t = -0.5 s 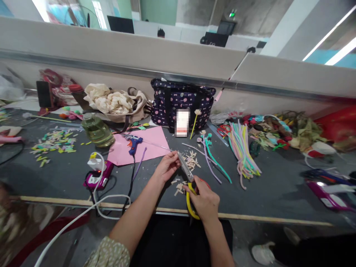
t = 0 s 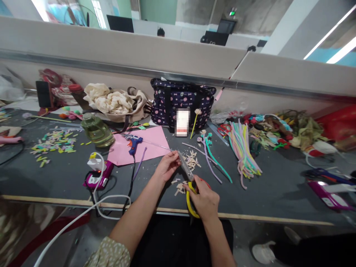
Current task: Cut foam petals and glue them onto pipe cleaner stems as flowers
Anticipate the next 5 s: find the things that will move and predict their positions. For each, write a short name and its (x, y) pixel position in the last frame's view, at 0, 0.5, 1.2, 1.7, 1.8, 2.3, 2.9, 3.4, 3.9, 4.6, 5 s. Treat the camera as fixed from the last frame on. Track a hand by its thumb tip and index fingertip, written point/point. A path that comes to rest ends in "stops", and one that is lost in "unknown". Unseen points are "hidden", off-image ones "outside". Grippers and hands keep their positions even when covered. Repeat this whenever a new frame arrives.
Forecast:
scissors with yellow and red handles: (191, 180) (192, 181) (198, 178) (192, 181) (192, 181) (192, 182) (193, 182) (192, 180) (193, 181) (204, 179) (210, 176)
small beige petal piece: (179, 152) (179, 153) (179, 153) (178, 153) (177, 153) (178, 153) (179, 153) (177, 153) (178, 153) (180, 154) (184, 160)
left hand: (179, 156)/(178, 154) (180, 155)/(179, 156) (179, 154)/(178, 154) (179, 156)/(179, 157) (179, 156)/(179, 157) (178, 154)/(178, 156) (178, 154)/(178, 154) (179, 155)/(177, 156) (179, 156)/(178, 157) (179, 155)/(179, 155) (180, 163)/(184, 162)
right hand: (187, 185)/(193, 176) (188, 184)/(196, 175) (192, 183)/(199, 176) (189, 185)/(194, 176) (189, 185)/(194, 176) (189, 185)/(195, 176) (190, 185)/(196, 176) (188, 185)/(196, 174) (189, 185)/(197, 174) (199, 183)/(205, 177) (204, 181)/(211, 174)

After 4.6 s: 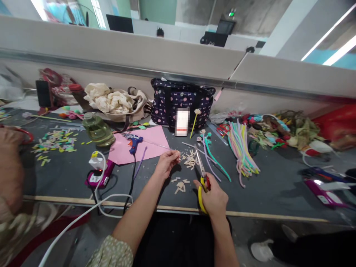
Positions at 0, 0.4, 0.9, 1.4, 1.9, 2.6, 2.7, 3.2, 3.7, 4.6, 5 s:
scissors with yellow and red handles: (204, 177) (209, 174) (210, 175) (209, 174) (210, 173) (210, 172) (211, 173) (210, 173) (210, 175) (190, 182) (192, 181)
small beige petal piece: hidden hidden hidden hidden hidden hidden hidden hidden (192, 166) (178, 154) (179, 153)
left hand: (180, 154)/(180, 154) (180, 162)/(184, 161) (187, 169)/(187, 169) (188, 183)/(186, 181) (188, 180)/(187, 177) (188, 175)/(190, 176) (189, 176)/(191, 176) (192, 170)/(191, 169) (193, 168)/(190, 169) (181, 156)/(181, 153) (180, 155)/(180, 154)
right hand: (199, 181)/(204, 175) (204, 179)/(211, 173) (205, 180)/(210, 172) (204, 180)/(209, 173) (204, 180)/(209, 172) (205, 180)/(210, 172) (205, 179)/(210, 172) (205, 179)/(210, 172) (205, 180)/(211, 173) (187, 186)/(195, 176) (188, 186)/(196, 176)

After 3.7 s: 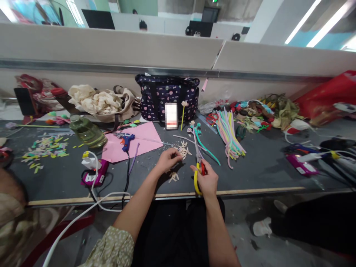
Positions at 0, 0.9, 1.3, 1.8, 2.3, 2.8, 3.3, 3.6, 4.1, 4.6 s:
scissors with yellow and red handles: (199, 162) (181, 170) (182, 169) (183, 168) stops
small beige petal piece: (182, 156) (167, 145) (168, 145) stops
left hand: (182, 157)/(180, 159) (169, 147)/(170, 145) (168, 146)/(169, 146) (169, 147)/(169, 147) (170, 147)/(170, 149) (170, 147)/(170, 147) (169, 147)/(169, 147) stops
right hand: (194, 167)/(200, 160) (178, 174)/(185, 164) (179, 174)/(186, 164) (180, 173)/(187, 163) stops

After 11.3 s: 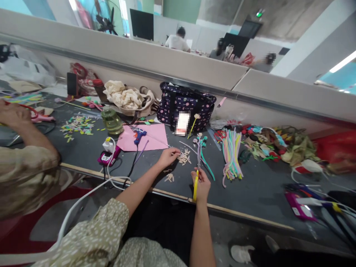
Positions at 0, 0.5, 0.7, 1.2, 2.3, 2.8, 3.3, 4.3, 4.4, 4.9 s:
scissors with yellow and red handles: (198, 171) (197, 173) (197, 172) (192, 175) (178, 174) (178, 174) (181, 174) (178, 176) stops
left hand: (179, 154)/(181, 154) (166, 170)/(167, 171) (171, 171)/(171, 171) (172, 156)/(171, 156) (171, 152)/(170, 151) stops
right hand: (192, 173)/(195, 168) (191, 174)/(195, 168) (192, 175)/(195, 169) (188, 177)/(193, 172) (176, 176)/(181, 171) (175, 177)/(181, 172) (178, 174)/(182, 171) (175, 177)/(180, 172) (176, 177)/(181, 172) (172, 177)/(179, 172)

